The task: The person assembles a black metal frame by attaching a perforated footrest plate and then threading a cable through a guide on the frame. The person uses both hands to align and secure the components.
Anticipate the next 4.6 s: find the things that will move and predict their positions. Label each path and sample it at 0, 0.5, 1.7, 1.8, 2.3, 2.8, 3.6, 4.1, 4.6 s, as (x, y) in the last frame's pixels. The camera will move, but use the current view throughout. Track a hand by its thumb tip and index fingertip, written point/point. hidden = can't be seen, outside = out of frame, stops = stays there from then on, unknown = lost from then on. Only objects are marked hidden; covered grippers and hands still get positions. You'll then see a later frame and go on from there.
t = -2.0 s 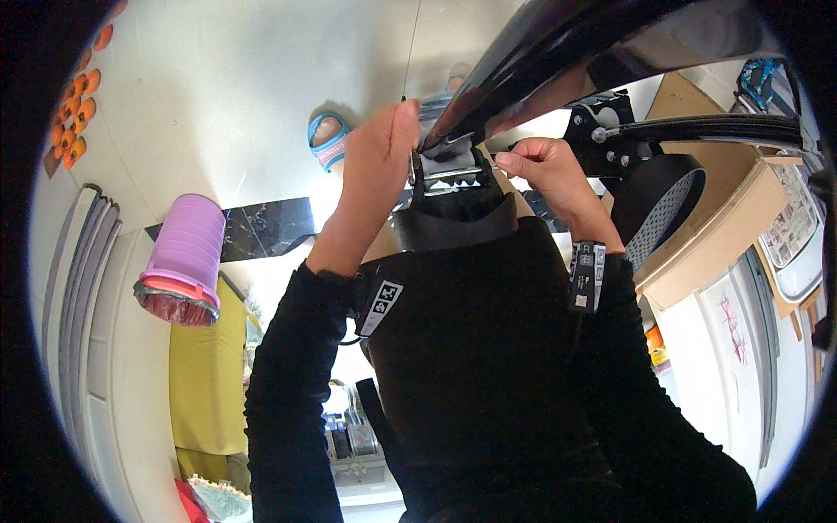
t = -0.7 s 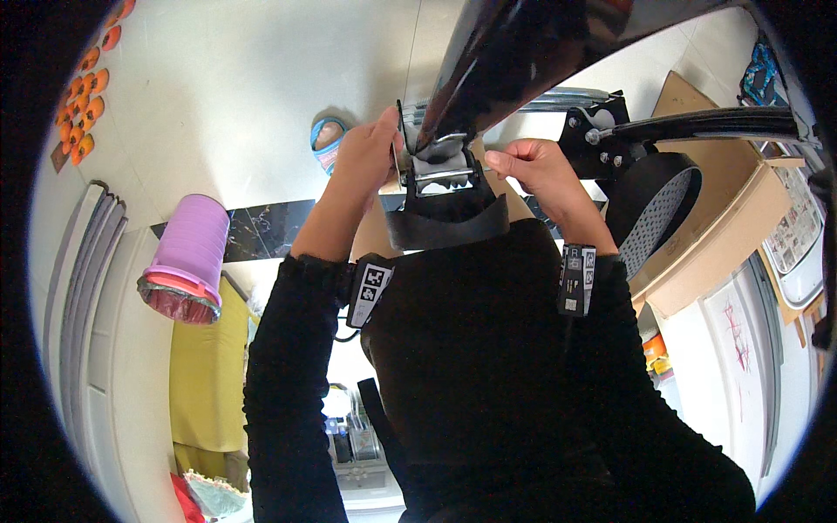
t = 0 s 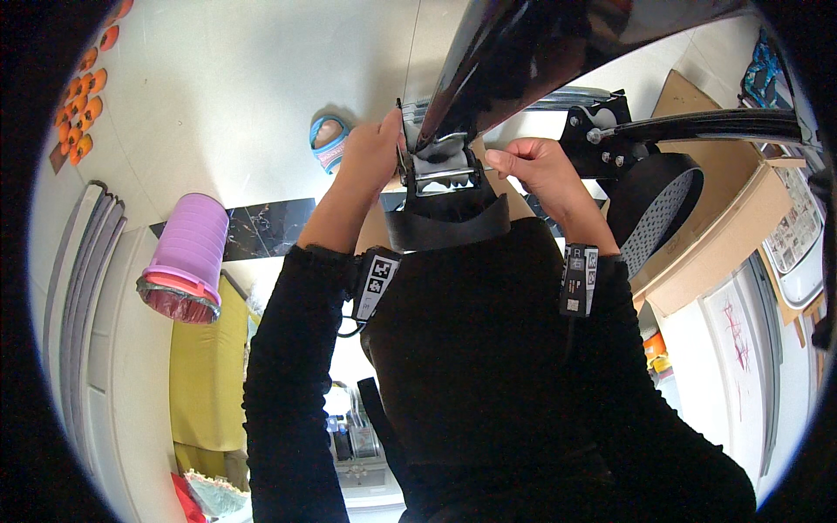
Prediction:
flat silver wrench: (400, 160) (401, 161) (403, 162) (403, 162) (404, 162) (397, 166) (381, 175) (388, 156) (404, 153)
left hand: (398, 109)/(397, 144) (397, 120)/(402, 151) (398, 116)/(405, 153) (397, 116)/(405, 151) (393, 114)/(402, 149) (406, 105)/(405, 129) (353, 128)/(376, 150) (378, 97)/(379, 132) (407, 103)/(408, 129)

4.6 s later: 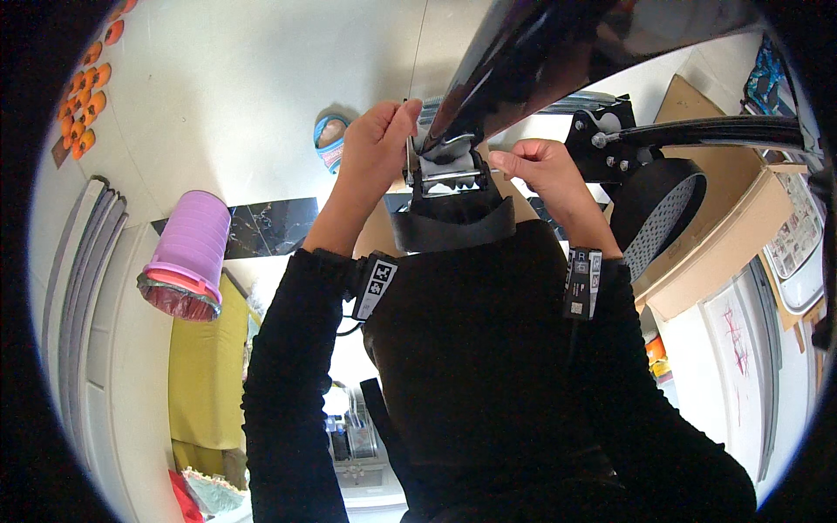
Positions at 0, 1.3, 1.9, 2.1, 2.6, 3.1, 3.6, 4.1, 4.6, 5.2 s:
flat silver wrench: (409, 154) (415, 162) (408, 160) (408, 161) (413, 162) (415, 180) (412, 186) (425, 181) (391, 191) (409, 162)
left hand: (413, 104)/(413, 129) (411, 99)/(405, 133) (401, 105)/(408, 140) (400, 103)/(408, 140) (403, 114)/(410, 153) (404, 115)/(403, 149) (404, 104)/(404, 136) (434, 189)/(422, 173) (383, 182)/(384, 177) (407, 142)/(404, 148)

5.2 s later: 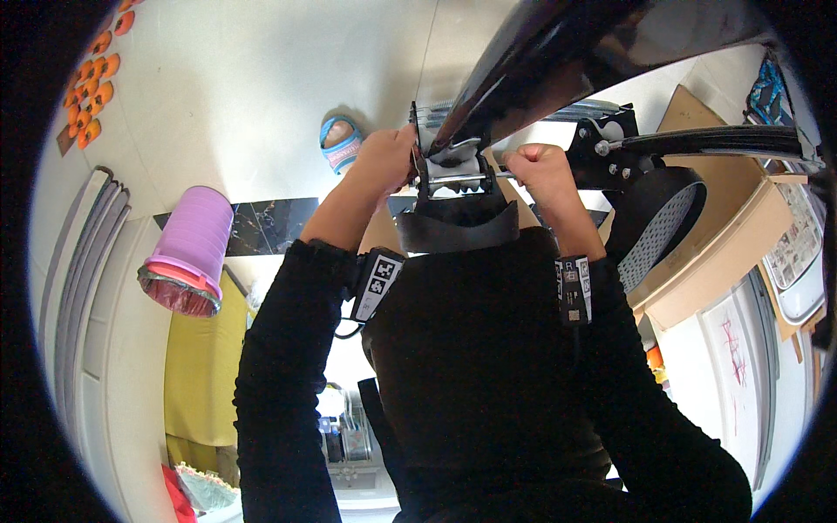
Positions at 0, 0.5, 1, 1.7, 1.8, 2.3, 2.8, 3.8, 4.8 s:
flat silver wrench: (415, 165) (414, 180) (413, 197) (412, 161) (411, 163) (429, 173) (422, 201) (411, 164) (414, 162)
left hand: (413, 145)/(410, 150) (421, 131)/(412, 138) (423, 117)/(415, 145) (404, 121)/(408, 146) (405, 125)/(408, 146) (433, 179)/(426, 172) (428, 210)/(427, 190) (412, 129)/(414, 159) (427, 119)/(416, 144)

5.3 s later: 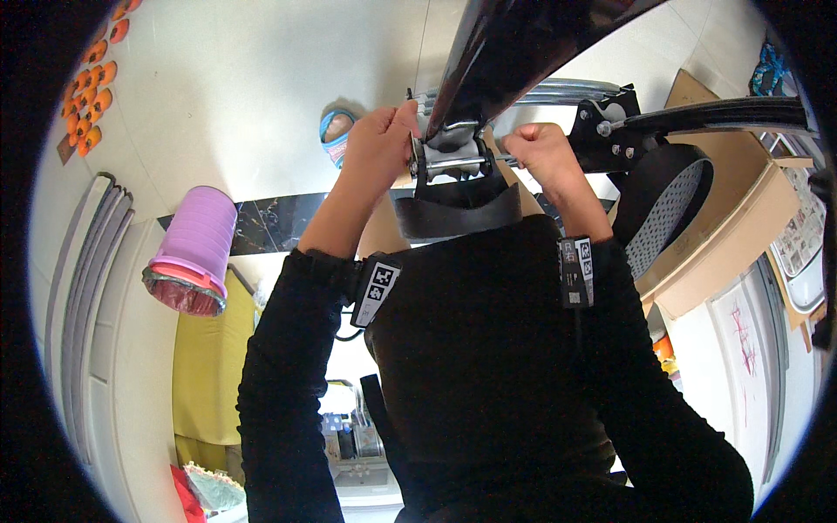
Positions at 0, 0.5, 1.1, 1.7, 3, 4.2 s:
left hand: (411, 104)/(413, 138) (421, 106)/(415, 137) (391, 109)/(396, 125) (397, 91)/(406, 123) (416, 98)/(418, 129) (412, 112)/(410, 130)

